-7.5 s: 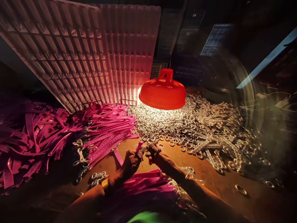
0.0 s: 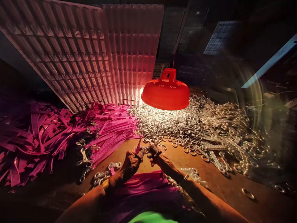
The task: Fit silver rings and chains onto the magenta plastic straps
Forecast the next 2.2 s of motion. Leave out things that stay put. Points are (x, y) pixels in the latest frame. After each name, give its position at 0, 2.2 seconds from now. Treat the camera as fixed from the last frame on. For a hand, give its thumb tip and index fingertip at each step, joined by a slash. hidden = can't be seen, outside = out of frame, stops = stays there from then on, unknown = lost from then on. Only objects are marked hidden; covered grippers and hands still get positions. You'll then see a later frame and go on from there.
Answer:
magenta strap with metal clasp: (138, 147) (139, 171)
silver ring: (149, 155) (150, 141)
left hand: (148, 150)/(148, 154) (150, 145)/(147, 151)
right hand: (150, 150)/(149, 152) (150, 138)/(152, 142)

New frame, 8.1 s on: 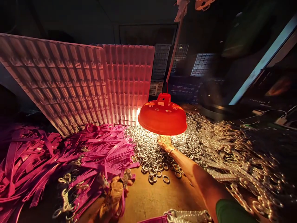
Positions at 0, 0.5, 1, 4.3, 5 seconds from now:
magenta strap with metal clasp: hidden hidden (111, 195) (114, 197) outside
silver ring: hidden hidden (158, 153) (150, 172) hidden

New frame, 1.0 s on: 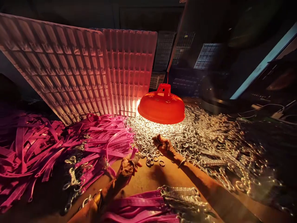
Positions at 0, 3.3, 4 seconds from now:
magenta strap with metal clasp: (113, 173) (115, 174) (111, 207)
silver ring: (155, 140) (147, 156) hidden
left hand: (138, 159)/(142, 162) (147, 160)/(146, 169) (154, 222)/outside
right hand: (154, 140)/(154, 143) (145, 155)/(149, 157) outside

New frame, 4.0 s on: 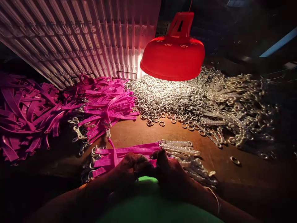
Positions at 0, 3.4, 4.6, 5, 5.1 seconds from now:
magenta strap with metal clasp: hidden (127, 124) (110, 140) (127, 141) (127, 141)
silver ring: hidden hidden (147, 124) (141, 118) (140, 117)
left hand: (153, 162)/(148, 173) (131, 113)/(137, 120) (146, 124)/(144, 129) (139, 121)/(140, 126) (140, 121)/(141, 126)
right hand: (154, 168)/(151, 165) (153, 91)/(151, 89) (147, 124)/(148, 125) unknown

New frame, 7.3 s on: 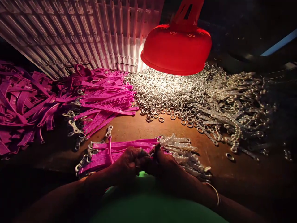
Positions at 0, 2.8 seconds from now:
left hand: (155, 158)/(151, 169) (138, 124)/(135, 125)

